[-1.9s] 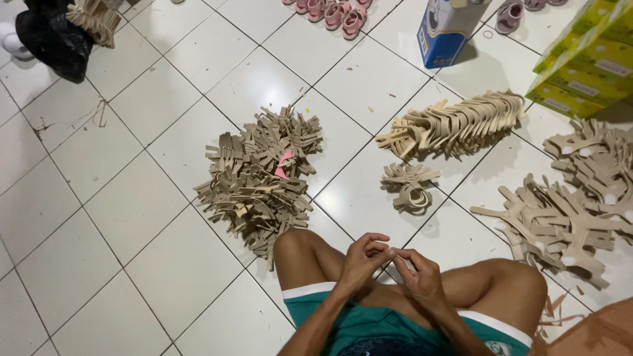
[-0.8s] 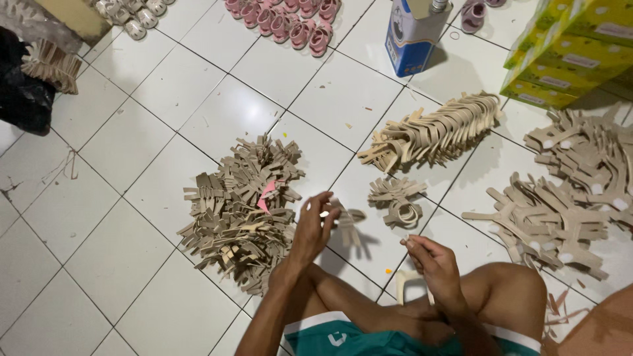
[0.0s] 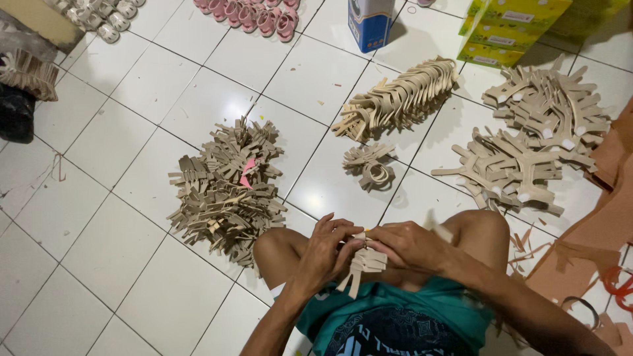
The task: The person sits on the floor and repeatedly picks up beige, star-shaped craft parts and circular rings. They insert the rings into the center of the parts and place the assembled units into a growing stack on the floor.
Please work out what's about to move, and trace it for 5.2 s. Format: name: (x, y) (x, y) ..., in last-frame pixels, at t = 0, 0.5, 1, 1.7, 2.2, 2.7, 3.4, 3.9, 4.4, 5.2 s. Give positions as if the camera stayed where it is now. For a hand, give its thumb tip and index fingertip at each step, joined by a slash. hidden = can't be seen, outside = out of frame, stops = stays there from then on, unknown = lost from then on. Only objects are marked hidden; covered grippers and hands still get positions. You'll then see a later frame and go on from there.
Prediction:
beige woven star-shaped piece: (363, 263) (362, 275) (360, 286) (372, 277) (413, 270) (382, 267) (365, 208) (375, 211) (370, 163) (370, 165)
beige Y-shaped ring strap: (381, 237) (366, 250) (367, 260) (361, 247) (368, 234) (367, 239) (373, 233) (377, 240) (381, 175) (377, 181)
left hand: (361, 242)/(361, 231) (362, 254)/(361, 243) (366, 267)/(362, 256) (350, 243)/(344, 243) (365, 235)/(368, 227) (369, 240)/(362, 220) (380, 249)/(354, 230) (374, 236)/(368, 228) (339, 257)/(343, 251) (337, 261)/(340, 254)
right hand: (369, 249)/(365, 238) (376, 258)/(372, 252) (373, 270)/(381, 264) (372, 254)/(368, 242) (414, 247)/(405, 242) (385, 244)/(381, 238) (380, 224)/(377, 206) (382, 239)/(381, 223) (381, 168)/(382, 157) (475, 191)/(485, 176)

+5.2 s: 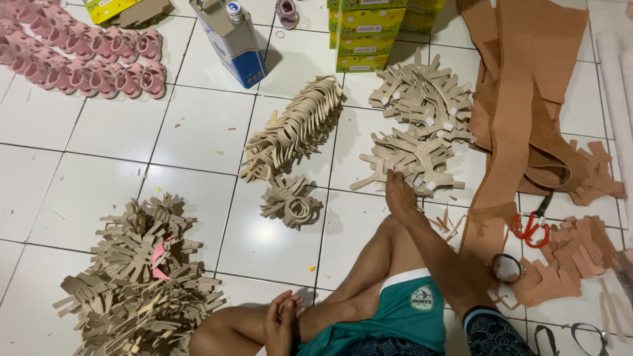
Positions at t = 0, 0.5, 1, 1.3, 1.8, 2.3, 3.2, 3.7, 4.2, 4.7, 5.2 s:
beige woven star-shaped piece: (288, 194) (288, 194) (270, 225) (237, 218) (226, 190) (247, 166) hidden hidden hidden hidden hidden
beige Y-shaped ring strap: (300, 209) (300, 209) (285, 226) (256, 216) (241, 181) hidden hidden hidden hidden hidden hidden
small bunch of beige ringed pieces: (291, 202) (291, 202) (270, 226) (236, 217) (225, 188) (246, 163) (248, 156) hidden hidden hidden hidden
beige Y-shaped ring strap: (380, 177) (380, 177) (380, 177) (380, 177) (380, 177) (380, 177) (380, 177) (382, 182) (325, 234) (316, 288) (329, 322)
left hand: (290, 302)/(291, 292) (307, 272)/(310, 268) (282, 236)/(290, 237) (252, 223)/(259, 234) (242, 185)/(248, 203) (263, 154)/(266, 173) (249, 170)/(240, 172) (296, 275)/(296, 271) (306, 251)/(299, 240) (298, 284)/(298, 280) (295, 292)/(287, 283)
right hand: (388, 185)/(391, 169) (322, 215)/(318, 200) (294, 244)/(287, 230) (263, 232)/(263, 223) (267, 162)/(282, 163) (279, 160)/(282, 154) (351, 202)/(353, 196) (382, 189)/(382, 182) (340, 243)/(341, 239) (305, 290)/(298, 273) (324, 293)/(321, 288)

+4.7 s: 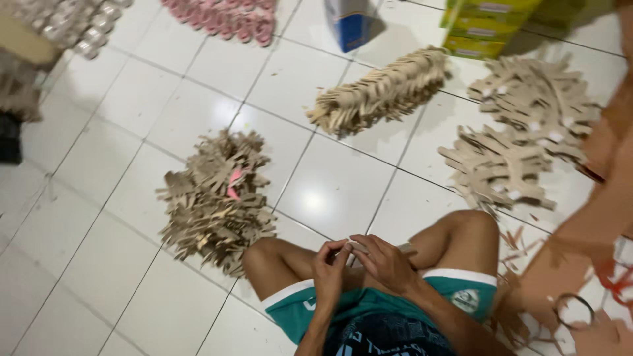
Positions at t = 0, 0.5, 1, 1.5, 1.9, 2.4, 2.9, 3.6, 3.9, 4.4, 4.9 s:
beige Y-shaped ring strap: (371, 249) (375, 285) (394, 262) (390, 272) (405, 308) (415, 317) (416, 308) (403, 308) (405, 312) (409, 320) (406, 314)
beige woven star-shaped piece: hidden hidden (231, 155) (295, 180) (346, 218) (357, 235) (361, 242) (365, 295) (395, 280) (359, 266) (379, 245)
pink scrap: (234, 182) (234, 182) (273, 150) (308, 120) (355, 145) stops
left hand: (348, 247)/(348, 244) (343, 254)/(336, 244) (245, 163)/(237, 157) (274, 190)/(273, 191) (345, 247)/(346, 233) (360, 268)/(358, 251) (357, 267)/(356, 256) (372, 310)/(371, 301) (393, 298)/(391, 290) (360, 287)/(360, 278) (368, 260)/(361, 262)
right hand: (354, 253)/(352, 236) (367, 266)/(366, 261) (396, 260)/(397, 257) (385, 254)/(386, 249) (383, 254)/(381, 248) (384, 264)/(376, 260) (378, 272)/(371, 268) (375, 326)/(372, 317) (400, 308)/(400, 303) (367, 293)/(367, 285) (379, 274)/(377, 258)

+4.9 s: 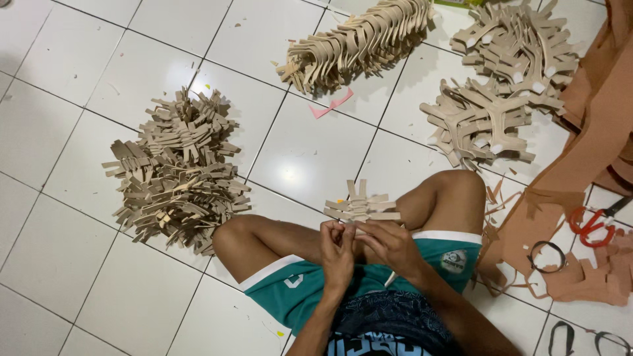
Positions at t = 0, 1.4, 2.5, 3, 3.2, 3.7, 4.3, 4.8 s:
beige Y-shaped ring strap: (393, 275) (364, 262) (365, 253) (372, 260) (371, 261) (343, 228) (350, 230) (357, 225)
beige woven star-shaped piece: (360, 209) (336, 208) (345, 211) (346, 202) (345, 204) (340, 185) (333, 198) (345, 198)
left hand: (349, 226)/(342, 228) (347, 224)/(347, 224) (340, 269)/(337, 275) (358, 254)/(363, 223) (359, 255)/(363, 226) (347, 232)/(345, 227) (346, 229)/(350, 224) (335, 229)/(338, 224)
right hand: (361, 239)/(358, 222) (359, 232)/(359, 221) (372, 222)/(367, 212) (369, 212)/(365, 207) (367, 211)/(362, 207) (381, 196)/(363, 202) (357, 219)/(360, 210) (357, 215)/(353, 203)

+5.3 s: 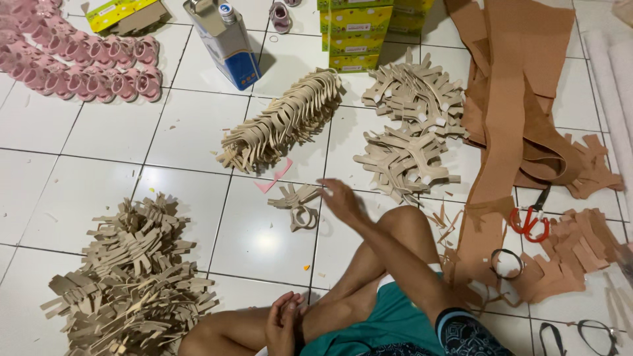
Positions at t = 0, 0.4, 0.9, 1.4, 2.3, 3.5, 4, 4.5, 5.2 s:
beige Y-shaped ring strap: (381, 165) (380, 161) (331, 272) (332, 334) (347, 320) (365, 321) (372, 325) (356, 347) (347, 348)
beige woven star-shaped piece: hidden hidden hidden hidden (178, 287) (282, 283) (298, 303) (304, 293) (305, 288)
left hand: (293, 303)/(292, 292) (288, 302)/(287, 292) (302, 280)/(301, 276) (297, 305)/(288, 303) (182, 310)/(182, 313) (294, 316)/(289, 299) (313, 335)/(309, 314) (315, 330)/(306, 311) (313, 327)/(308, 304)
right hand: (320, 190)/(318, 179) (377, 160)/(372, 148) (315, 289)/(306, 271) (307, 311)/(300, 301) (322, 287)/(322, 290) (306, 304)/(301, 296) (320, 330)/(318, 321) (325, 323)/(324, 311) (328, 319)/(326, 313)

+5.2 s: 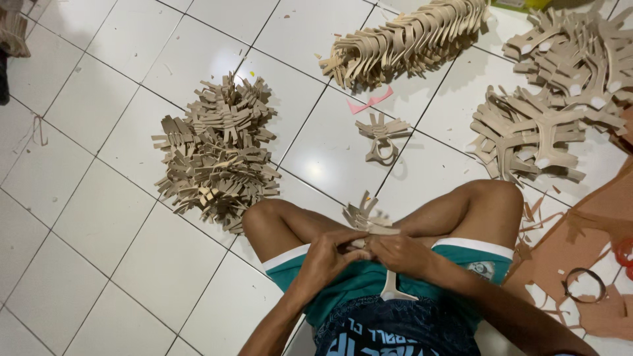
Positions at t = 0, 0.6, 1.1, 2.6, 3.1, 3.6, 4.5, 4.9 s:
beige Y-shaped ring strap: (391, 283) (374, 231) (374, 211) (370, 227) (373, 235) (383, 216) (387, 151) (387, 151)
beige woven star-shaped piece: (367, 218) (356, 209) (357, 199) (352, 191) (363, 202) (378, 183) (388, 126) (388, 126)
left hand: (365, 251)/(367, 231) (357, 234)/(352, 223) (358, 231)/(349, 220) (362, 227)/(369, 220) (361, 230)/(373, 226) (365, 225)/(360, 210) (342, 227)/(345, 220) (334, 225)/(337, 217)
right hand: (375, 254)/(376, 248) (368, 242)/(364, 226) (382, 221)/(381, 209) (378, 219)/(373, 210) (382, 226)/(378, 211) (389, 206)/(386, 194) (521, 122)/(534, 115) (537, 126)/(552, 110)

